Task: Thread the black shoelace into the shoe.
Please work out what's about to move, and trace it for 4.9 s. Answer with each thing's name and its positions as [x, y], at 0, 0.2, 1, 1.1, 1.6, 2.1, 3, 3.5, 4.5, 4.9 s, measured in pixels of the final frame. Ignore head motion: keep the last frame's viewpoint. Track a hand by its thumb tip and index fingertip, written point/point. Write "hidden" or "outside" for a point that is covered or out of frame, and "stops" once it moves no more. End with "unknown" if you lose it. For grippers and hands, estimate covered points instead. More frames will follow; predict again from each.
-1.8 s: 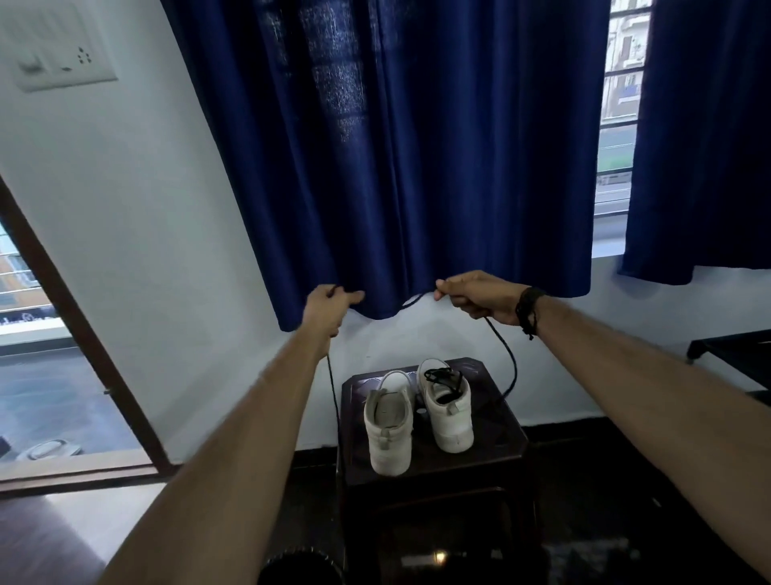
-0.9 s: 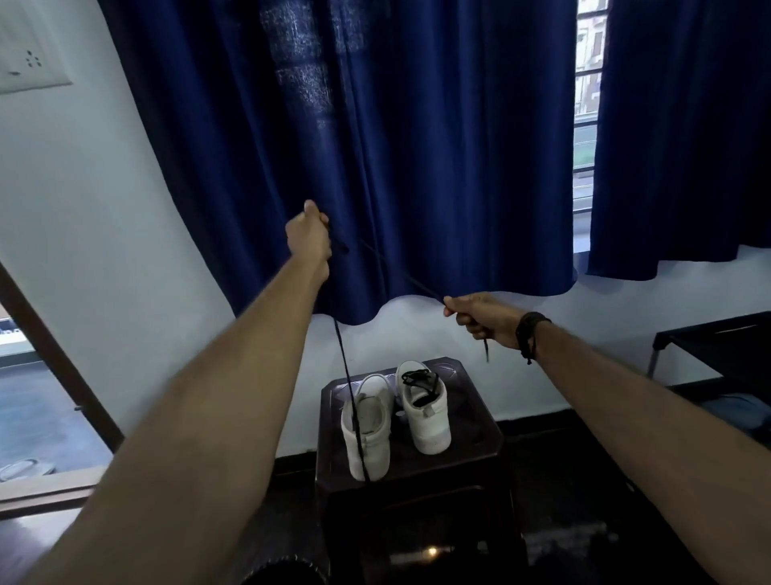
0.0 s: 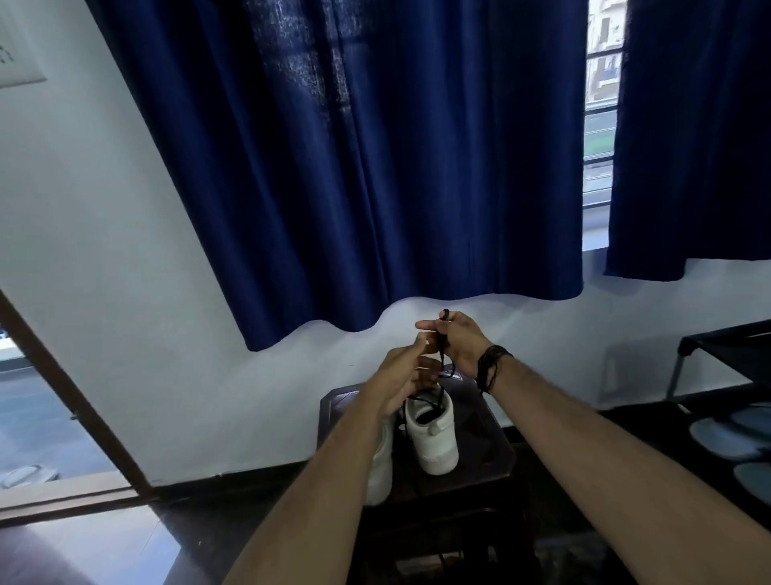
black shoelace: [443, 350] [422, 347] [389, 374] [383, 379] [377, 384] [364, 392] [360, 399] [361, 409] [355, 409] [340, 396]
white sneaker: [379, 461] [379, 461] [366, 443] [368, 447] [368, 436] [368, 437] [370, 444] [372, 449] [370, 453] [374, 443]
left hand: [426, 339]/[440, 355] [421, 358]/[429, 366] [369, 406]/[360, 401] [359, 422]/[357, 421] [350, 427]/[353, 405] [352, 434]/[353, 406] [345, 432]/[355, 411] [351, 427]/[351, 398] [348, 421]/[343, 398] [353, 429]/[342, 402]
right hand: [434, 325]/[437, 318] [423, 321]/[426, 318] [379, 373]/[375, 377] [374, 382]/[373, 385] [372, 391]/[371, 389] [365, 395]/[358, 395] [356, 405]/[347, 386] [364, 404]/[344, 378] [357, 399]/[363, 390] [333, 357]/[336, 359]

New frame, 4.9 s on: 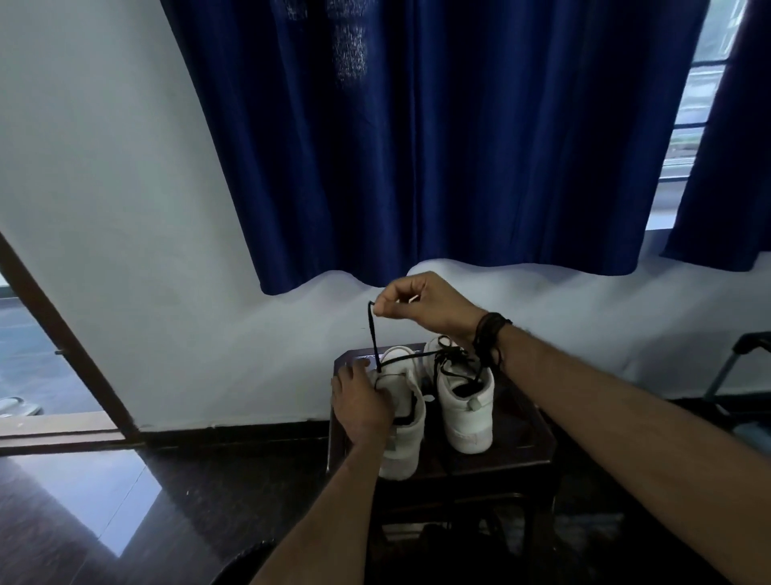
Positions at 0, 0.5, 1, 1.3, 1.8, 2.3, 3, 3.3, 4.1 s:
black shoelace: [379, 357] [394, 359] [400, 364] [404, 348] [418, 294] [471, 301] [498, 320] [470, 287] [423, 342]
left hand: [377, 396]/[366, 366] [386, 366]/[396, 386] [394, 381]/[401, 400] [404, 398]/[398, 400] [366, 310]/[388, 308] [483, 322]/[499, 336] [446, 278]/[459, 323] [444, 311]/[458, 329] [420, 326]/[413, 346]
right hand: [375, 311]/[378, 313] [410, 335]/[412, 336] [423, 361]/[423, 359] [402, 316]/[412, 328] [433, 293]/[438, 307] [442, 230]/[421, 243] [489, 254]/[480, 266] [492, 220]/[477, 222] [434, 334]/[425, 337]

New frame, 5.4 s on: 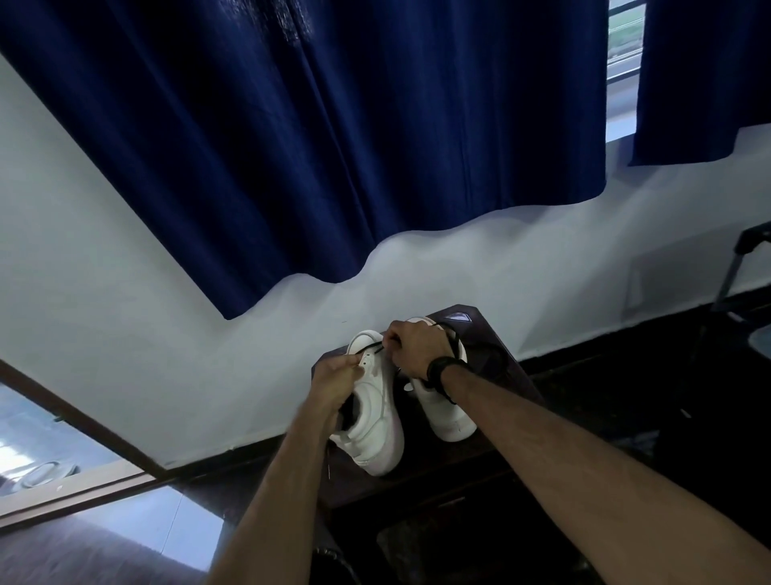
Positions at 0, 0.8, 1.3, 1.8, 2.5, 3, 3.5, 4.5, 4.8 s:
white sneaker: [371, 406] [371, 407] [372, 410] [379, 411] [381, 419] [375, 420] [370, 422] [378, 422] [378, 422]
left hand: [363, 375]/[370, 360] [366, 373]/[371, 358] [371, 373]/[374, 355] [374, 361]/[379, 363] [370, 359]/[383, 361] [352, 356]/[359, 355] [355, 396]/[361, 388] [351, 359]/[359, 363] [343, 351]/[353, 363]
right hand: [390, 341]/[388, 342] [386, 341]/[383, 341] [382, 344]/[379, 344] [389, 352]/[383, 354] [370, 344]/[385, 340] [402, 360]/[406, 343] [377, 365]/[382, 371] [399, 365]/[395, 371] [384, 349]/[388, 354]

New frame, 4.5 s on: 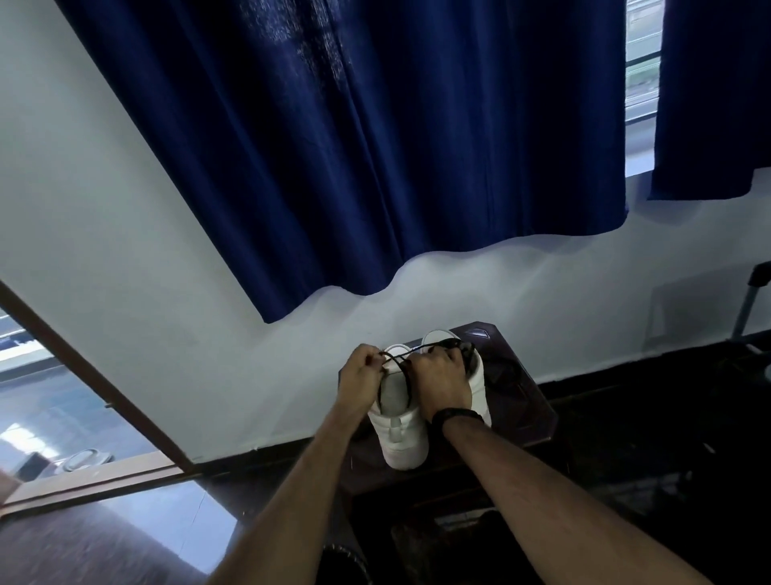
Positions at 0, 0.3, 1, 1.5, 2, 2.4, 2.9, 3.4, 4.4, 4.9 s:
black shoelace: [400, 357] [395, 364] [381, 368] [394, 353] [395, 352] [400, 354] [402, 361] [402, 346] [343, 283] [345, 291]
left hand: [378, 361]/[385, 365] [372, 353]/[380, 365] [354, 339]/[365, 349] [376, 344]/[388, 340] [387, 353]/[396, 352] [392, 351]/[402, 352] [397, 358]/[406, 359] [401, 359]/[414, 365] [424, 367]/[418, 386] [378, 314]/[387, 334]
right hand: [420, 370]/[416, 376] [408, 355]/[411, 360] [397, 352]/[391, 372] [401, 350]/[388, 347] [395, 363]/[393, 369] [398, 366]/[394, 362] [405, 355]/[401, 350] [405, 323]/[397, 329] [316, 167]/[307, 177] [317, 208]/[305, 218]

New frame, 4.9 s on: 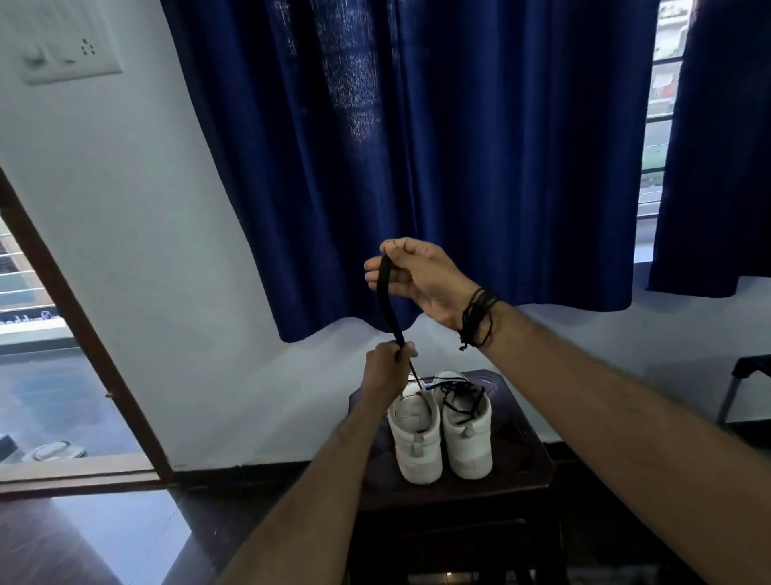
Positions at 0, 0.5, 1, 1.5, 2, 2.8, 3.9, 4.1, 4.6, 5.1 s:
black shoelace: [390, 318] [426, 414] [435, 403] [408, 344] [429, 383] [414, 438] [433, 423] [432, 422] [425, 427] [407, 417]
left hand: [408, 344]/[413, 364] [414, 396]/[428, 397] [428, 429]/[422, 417] [429, 418]/[417, 412] [411, 368]/[428, 396] [415, 404]/[423, 406] [418, 429]/[413, 417] [418, 429]/[413, 419] [410, 426]/[412, 434] [389, 375]/[391, 389]
right hand: [388, 248]/[377, 254] [415, 361]/[408, 395] [428, 382]/[419, 389] [385, 274]/[383, 290] [414, 353]/[420, 370] [446, 467]/[441, 471] [409, 399]/[413, 414] [407, 393]/[410, 411] [412, 417]/[414, 429] [448, 396]/[451, 393]

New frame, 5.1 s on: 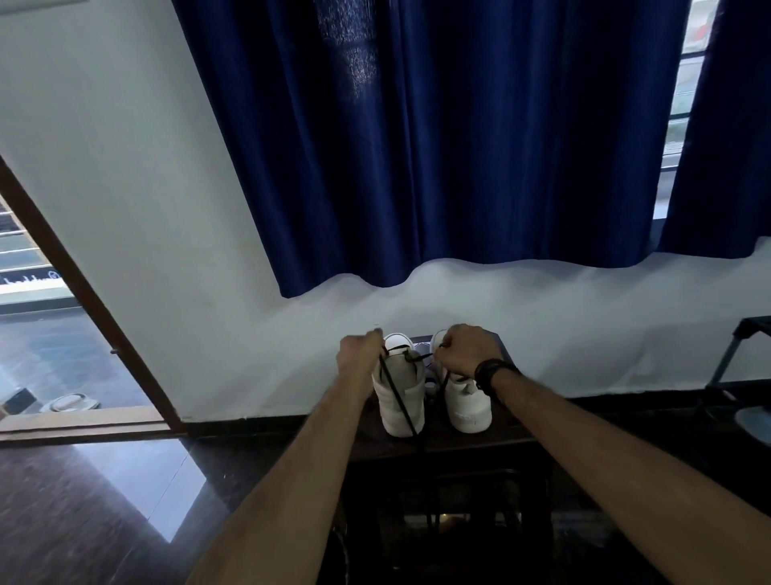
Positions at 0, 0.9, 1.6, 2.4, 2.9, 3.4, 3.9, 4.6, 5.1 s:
black shoelace: [400, 374] [405, 346] [407, 355] [412, 365] [417, 369] [417, 368] [418, 368] [421, 355] [429, 329]
left hand: [383, 333]/[385, 347] [395, 298]/[404, 325] [406, 320]/[407, 341] [392, 352]/[394, 354] [406, 356]/[405, 358] [406, 352]/[404, 358] [408, 351]/[406, 359] [405, 366]/[394, 351] [396, 374]/[383, 349]
right hand: [441, 354]/[445, 351] [415, 291]/[417, 313] [407, 331]/[408, 332] [424, 356]/[430, 361] [420, 359]/[418, 363] [419, 360]/[416, 363] [425, 357]/[418, 359] [448, 319]/[437, 314] [474, 246]/[472, 251]

